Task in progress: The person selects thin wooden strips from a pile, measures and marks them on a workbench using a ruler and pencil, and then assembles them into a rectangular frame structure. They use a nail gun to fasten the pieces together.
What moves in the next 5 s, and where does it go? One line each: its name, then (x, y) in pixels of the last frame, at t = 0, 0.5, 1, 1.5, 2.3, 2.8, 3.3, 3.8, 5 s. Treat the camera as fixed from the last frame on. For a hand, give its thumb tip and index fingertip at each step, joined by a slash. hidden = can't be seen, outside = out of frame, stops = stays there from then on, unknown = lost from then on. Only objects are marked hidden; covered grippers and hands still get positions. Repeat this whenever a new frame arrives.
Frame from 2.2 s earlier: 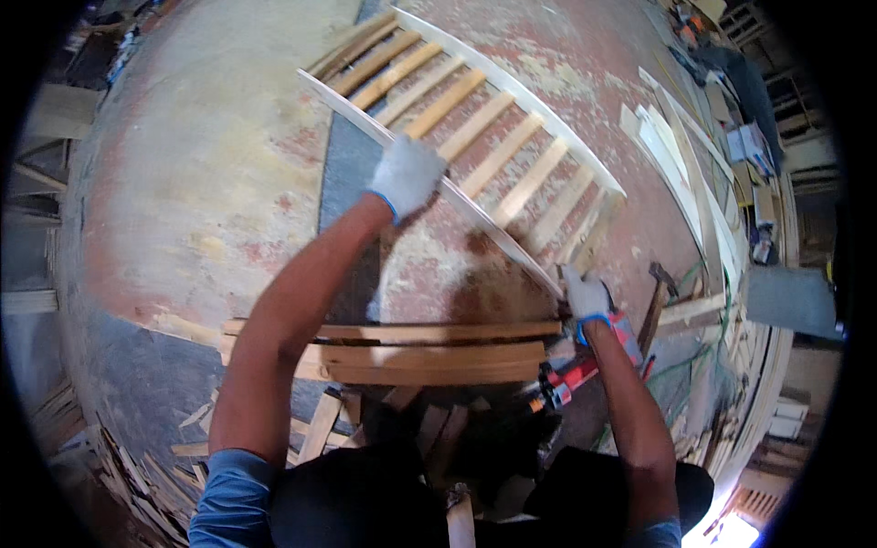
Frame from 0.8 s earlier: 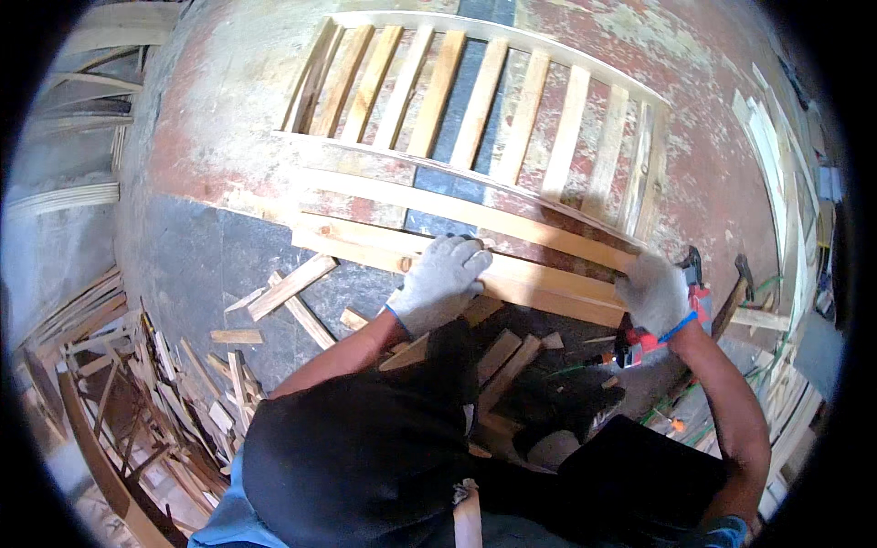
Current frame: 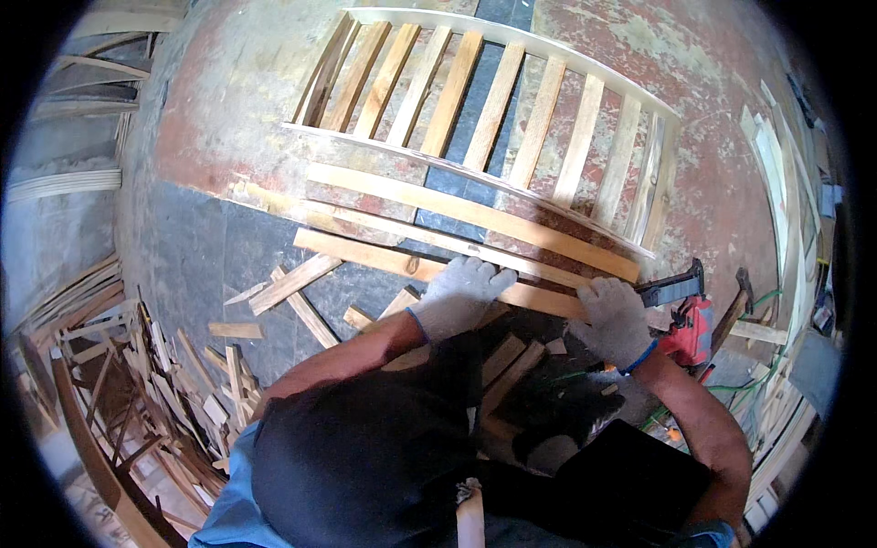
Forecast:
wooden strip with a knot: (445, 274) (474, 181) (481, 136) (475, 132) (481, 120) (481, 107) (475, 106) (510, 125) (514, 118)
left hand: (493, 293)/(504, 276) (568, 262)/(579, 239) (549, 186)/(556, 170) (536, 166)/(544, 151) (542, 161)/(548, 142) (544, 138)/(525, 130) (538, 134)/(523, 123) (531, 131)/(528, 117) (544, 135)/(548, 109)
right hand: (576, 321)/(586, 297) (607, 303)/(613, 319) (616, 217)/(623, 210) (610, 205)/(617, 197) (617, 198)/(617, 186) (624, 184)/(623, 177) (615, 177)/(615, 170) (658, 155)/(663, 159) (672, 345)/(660, 335)

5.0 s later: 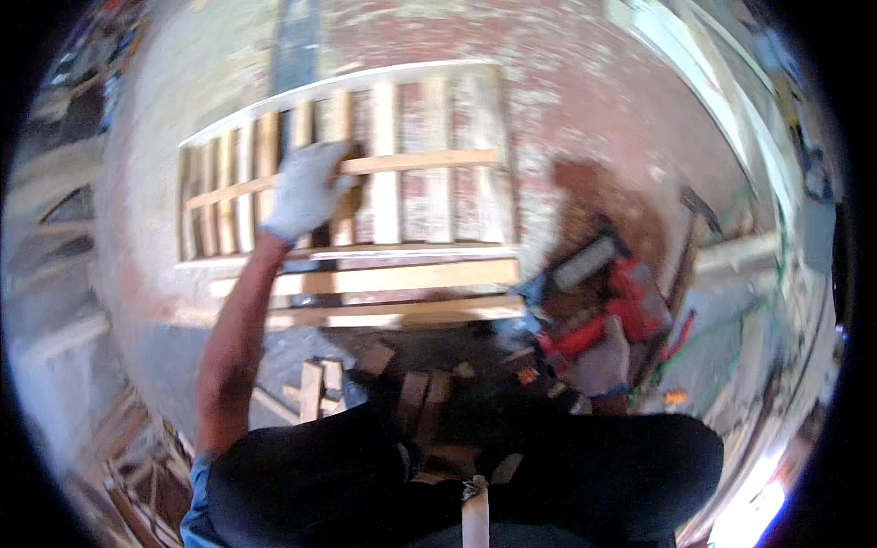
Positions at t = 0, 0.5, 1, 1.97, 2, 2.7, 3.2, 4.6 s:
wooden strip with a knot: (336, 167) (263, 186) (316, 176) (316, 174) (318, 175) (331, 172) (339, 166) (307, 173)
red pneumatic nail gun: (610, 304) (617, 297) (632, 270) (616, 264) (618, 264) (604, 225) (595, 222) (591, 221)
left hand: (353, 176)/(350, 146) (374, 170)/(371, 161) (370, 171)/(364, 155) (369, 166)/(366, 145) (370, 166)/(367, 145) (367, 167)/(362, 149) (367, 167)/(363, 149) (369, 170)/(365, 157)
right hand: (614, 318)/(593, 313) (635, 294)/(624, 318) (648, 282)/(635, 290) (642, 270)/(635, 293) (643, 268)/(637, 293) (630, 214)/(592, 211) (624, 210)/(583, 209) (617, 219)/(607, 205)

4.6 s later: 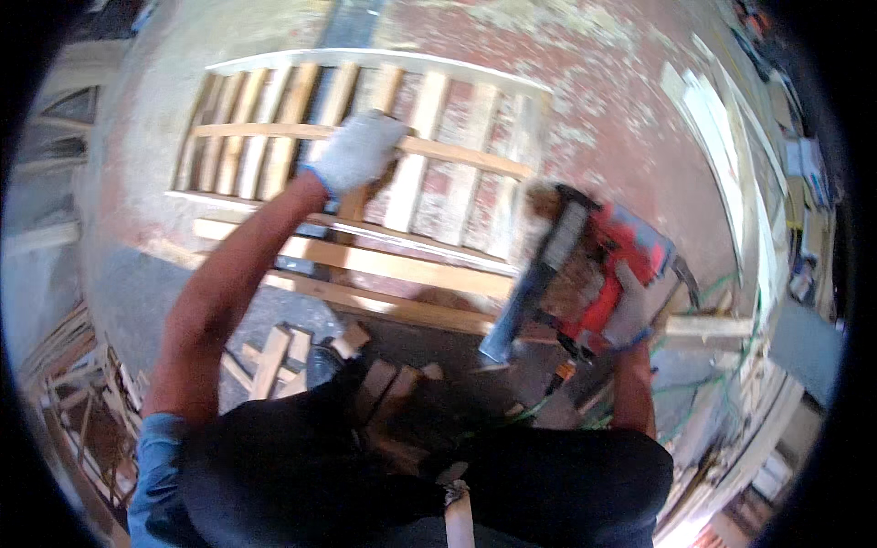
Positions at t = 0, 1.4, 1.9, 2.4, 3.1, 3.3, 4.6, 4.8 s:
slatted wooden frame: (359, 142) (353, 134) (376, 139) (416, 47) (396, 59) (338, 103) (285, 151) (285, 151)
wooden strip with a knot: (359, 137) (276, 29) (276, 29) (276, 29) (276, 29) (276, 29) (246, 142) (242, 145)
left hand: (397, 152)/(396, 139) (352, 200)/(357, 213) (343, 216)/(351, 219) outside (319, 148)/(323, 143) (228, 179)/(235, 171) (393, 151)/(393, 155) (388, 152)/(389, 156)
right hand: (617, 268)/(610, 253) (551, 116)/(562, 105) (599, 170)/(619, 169) (393, 432)/(404, 411) (586, 392)/(582, 394) (576, 369)/(578, 367) (624, 271)/(617, 282) (628, 264)/(624, 282)

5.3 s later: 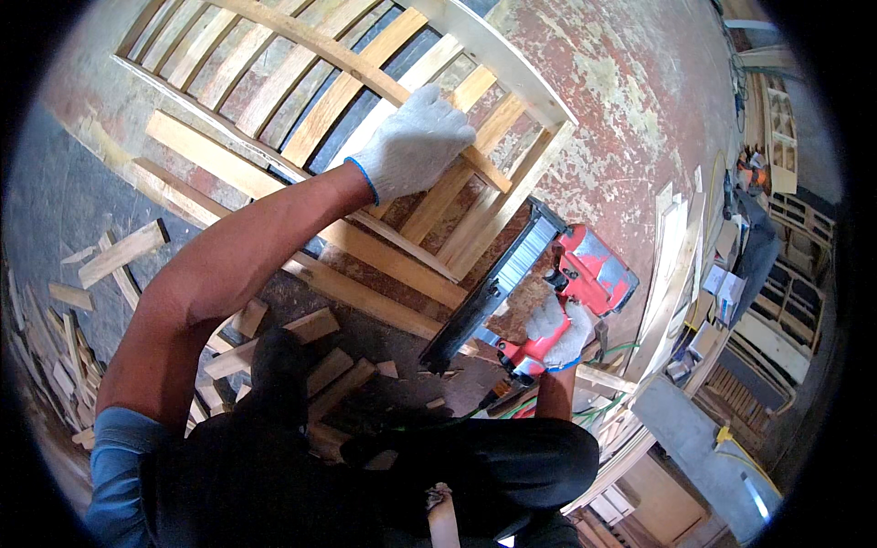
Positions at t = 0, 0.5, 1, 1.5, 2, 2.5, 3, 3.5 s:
red pneumatic nail gun: (555, 290) (551, 285) (554, 282) (545, 285) (543, 285) (537, 288) (533, 305) (528, 309)
left hand: (444, 147)/(448, 145) (445, 149)/(450, 148) (449, 150)/(454, 152) (456, 145)/(453, 148) (451, 150)/(453, 151) (446, 145)/(453, 147) (450, 151)/(457, 136) (288, 174)/(290, 157)
right hand: (578, 303)/(561, 316) (586, 303)/(561, 307) (588, 297)/(558, 279) (581, 299)/(549, 278) (580, 301)/(552, 298) (574, 294)/(542, 279) (555, 311)/(535, 308) (535, 311)/(520, 302)

